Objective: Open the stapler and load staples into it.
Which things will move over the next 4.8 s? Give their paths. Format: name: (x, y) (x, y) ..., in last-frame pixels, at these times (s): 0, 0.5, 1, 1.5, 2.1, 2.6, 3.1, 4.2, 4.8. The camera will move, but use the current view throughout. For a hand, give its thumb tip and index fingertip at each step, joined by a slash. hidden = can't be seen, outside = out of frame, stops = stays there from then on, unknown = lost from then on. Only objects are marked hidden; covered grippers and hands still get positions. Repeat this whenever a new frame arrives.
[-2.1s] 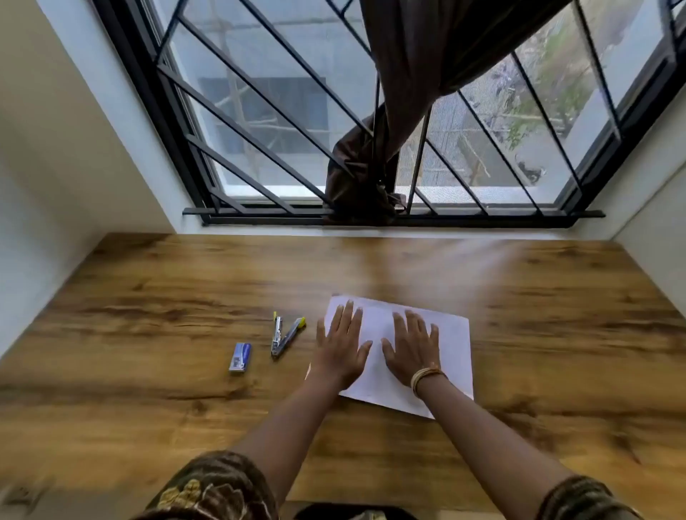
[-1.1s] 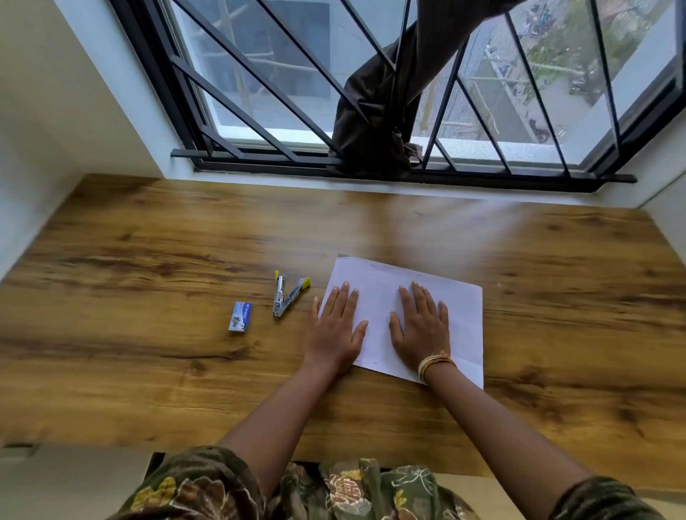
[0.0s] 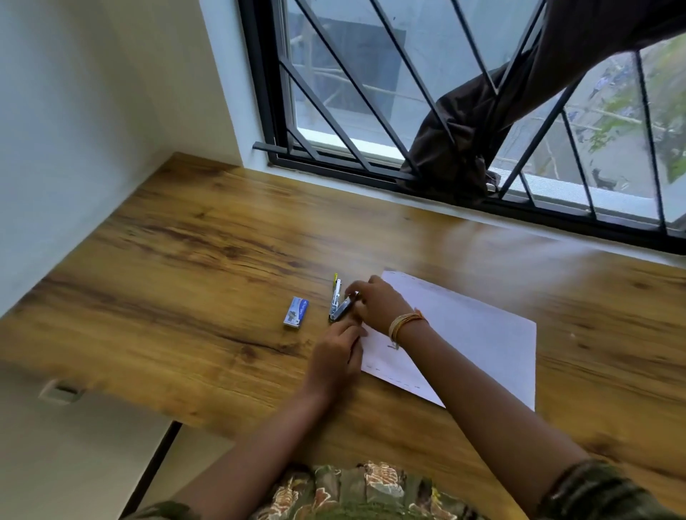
metal stapler with yellow tips: (340, 303) (362, 303) (360, 302) (355, 323) stops
left hand: (356, 339)/(364, 333) (349, 292)/(354, 290) (352, 285)/(369, 293) (351, 289)/(367, 297) stops
right hand: (360, 302)/(349, 293) (382, 308)/(381, 300) (376, 326)/(379, 316) (375, 303)/(366, 289) (374, 294)/(364, 280) (378, 289)/(363, 284) (372, 297)/(362, 299) (364, 321)/(361, 316) (395, 307)/(378, 289)

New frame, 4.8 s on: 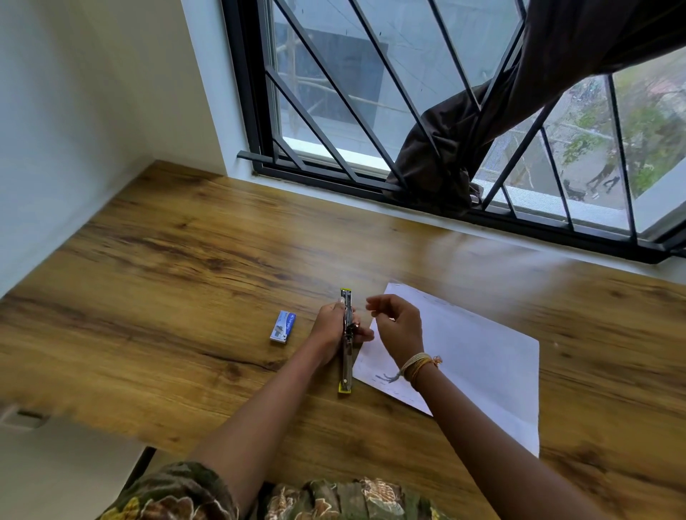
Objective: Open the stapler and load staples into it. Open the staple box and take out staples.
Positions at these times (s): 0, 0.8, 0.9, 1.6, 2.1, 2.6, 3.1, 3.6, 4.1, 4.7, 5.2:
metal stapler with yellow tips: (346, 340) (338, 338) (338, 338) (334, 341) (331, 335) (332, 336) (334, 332) (336, 321) (343, 324) (362, 335) (349, 374)
left hand: (341, 301)/(355, 313) (339, 299)/(355, 312) (338, 300)/(355, 313) (340, 300)/(356, 318) (341, 299)/(357, 316) (343, 299)/(362, 315) (342, 299)/(360, 313) (340, 299)/(354, 311) (346, 304)/(361, 307) (348, 308)/(349, 312) (263, 307)/(266, 310)
right hand: (384, 319)/(367, 302) (361, 320)/(351, 298) (360, 322)/(350, 300) (353, 307)/(356, 306) (345, 301)/(350, 302) (346, 306)/(351, 306) (348, 308)/(353, 310) (371, 279)/(374, 279) (359, 292)/(358, 292) (365, 306)/(362, 304) (296, 327)/(301, 306)

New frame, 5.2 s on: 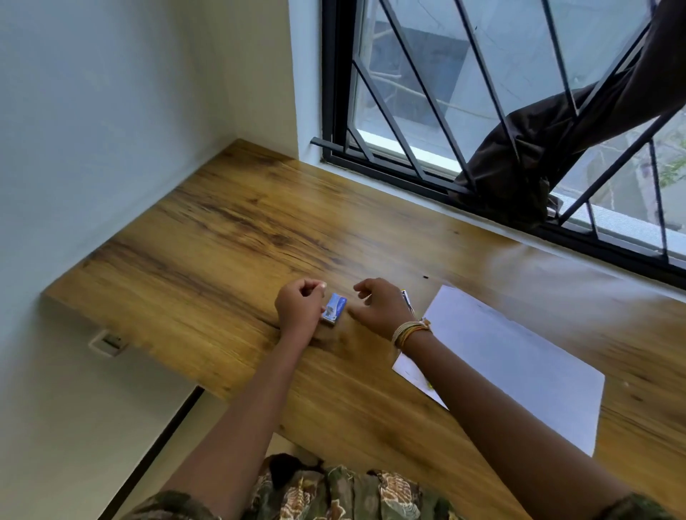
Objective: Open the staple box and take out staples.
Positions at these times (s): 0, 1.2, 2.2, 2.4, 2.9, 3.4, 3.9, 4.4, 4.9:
small blue staple box: (333, 309) (362, 315) (358, 311) (356, 310) (357, 313) (359, 313) (360, 312) (360, 298) (363, 298)
silver strip of staples: hidden hidden hidden hidden hidden hidden (372, 324) (388, 312) (426, 286)
left hand: (319, 286)/(321, 290) (354, 297)/(382, 309) (344, 297)/(374, 307) (341, 298)/(372, 305) (341, 297)/(369, 305) (343, 297)/(371, 305) (344, 296)/(371, 302) (353, 288)/(358, 287) (360, 285)/(357, 285)
right hand: (347, 311)/(354, 292) (378, 293)/(372, 297) (358, 329)/(370, 332) (356, 323)/(368, 328) (369, 325)/(368, 317) (372, 329)/(367, 322) (374, 322)/(371, 318) (392, 310)/(389, 312) (426, 289)/(424, 288)

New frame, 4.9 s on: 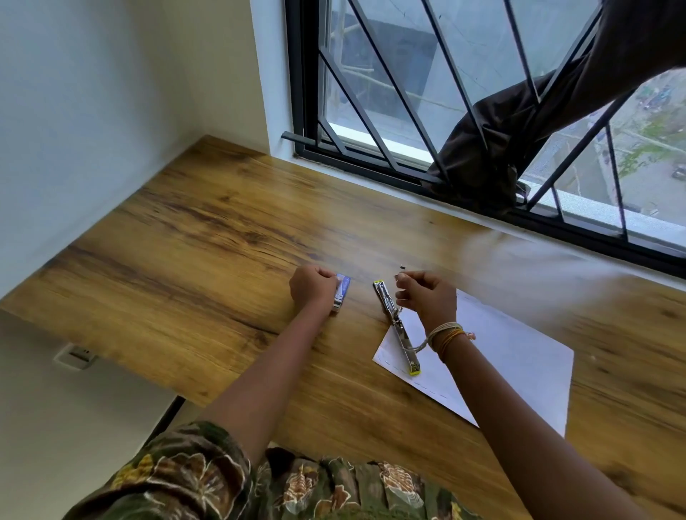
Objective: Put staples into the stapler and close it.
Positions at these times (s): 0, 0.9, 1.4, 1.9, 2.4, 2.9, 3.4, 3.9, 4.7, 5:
metal stapler with yellow tips: (398, 327) (398, 327) (398, 328) (390, 325) (387, 326) stops
silver strip of staples: (401, 276) (395, 286) (402, 289) (400, 291) (397, 295) (393, 301) (391, 301) (392, 299) (391, 299) hidden
left hand: (337, 280)/(334, 280) (397, 286)/(395, 291) (371, 295)/(376, 294) (382, 294)/(381, 297) (386, 293)/(392, 297) stops
right hand: (402, 279)/(399, 279) (399, 291)/(399, 281) (400, 291)/(402, 288) (401, 291)/(401, 290) (399, 299)/(399, 289) (393, 306)/(392, 296) (394, 306)/(390, 300) (398, 304)/(395, 303) (398, 307)/(395, 294) (416, 308)/(396, 308)

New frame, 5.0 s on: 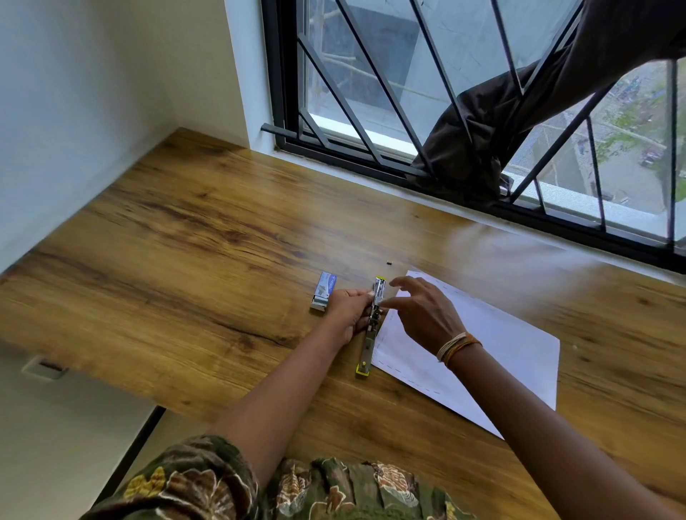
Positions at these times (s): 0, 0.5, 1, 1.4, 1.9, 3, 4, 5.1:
right hand: (403, 305)/(384, 306) (410, 295)/(388, 290) (421, 299)/(390, 282) (422, 300)/(387, 289) (423, 299)/(388, 285) (411, 298)/(392, 286) (387, 290)/(389, 264) (372, 314)/(377, 275)

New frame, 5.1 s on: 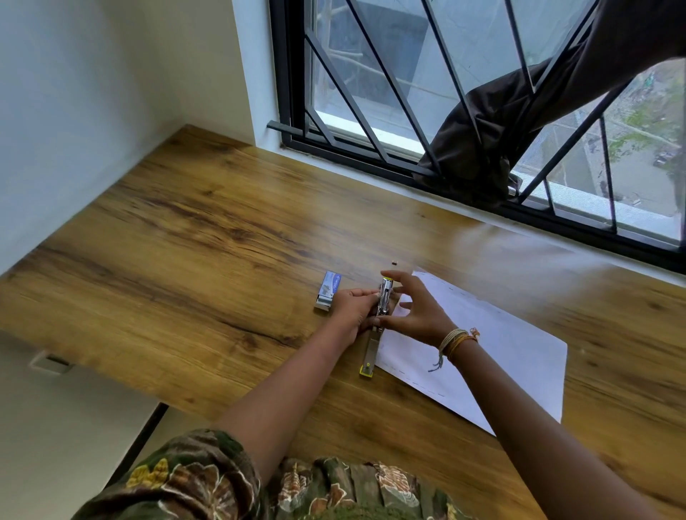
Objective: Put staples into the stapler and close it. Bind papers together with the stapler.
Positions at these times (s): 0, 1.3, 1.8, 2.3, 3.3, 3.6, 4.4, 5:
metal stapler with yellow tips: (377, 326) (388, 302) (403, 311) (450, 336) (467, 365) (467, 363) (451, 354) (454, 341)
white paper sheets: (473, 350) (473, 350) (473, 350) (473, 350) (462, 297) (460, 294) (458, 291) (451, 286)
left hand: (381, 295)/(381, 294) (386, 298)/(385, 299) (395, 306)/(396, 308) (387, 322)/(386, 325) (419, 327)/(412, 323) (419, 315)/(411, 318) (419, 312)/(410, 315) (426, 328)/(413, 323)
right hand: (376, 315)/(382, 275) (385, 311)/(393, 300) (396, 307)/(398, 303) (443, 342)/(441, 332) (453, 346)/(454, 354) (447, 349)/(453, 357) (442, 364)/(455, 367) (441, 342)/(447, 346)

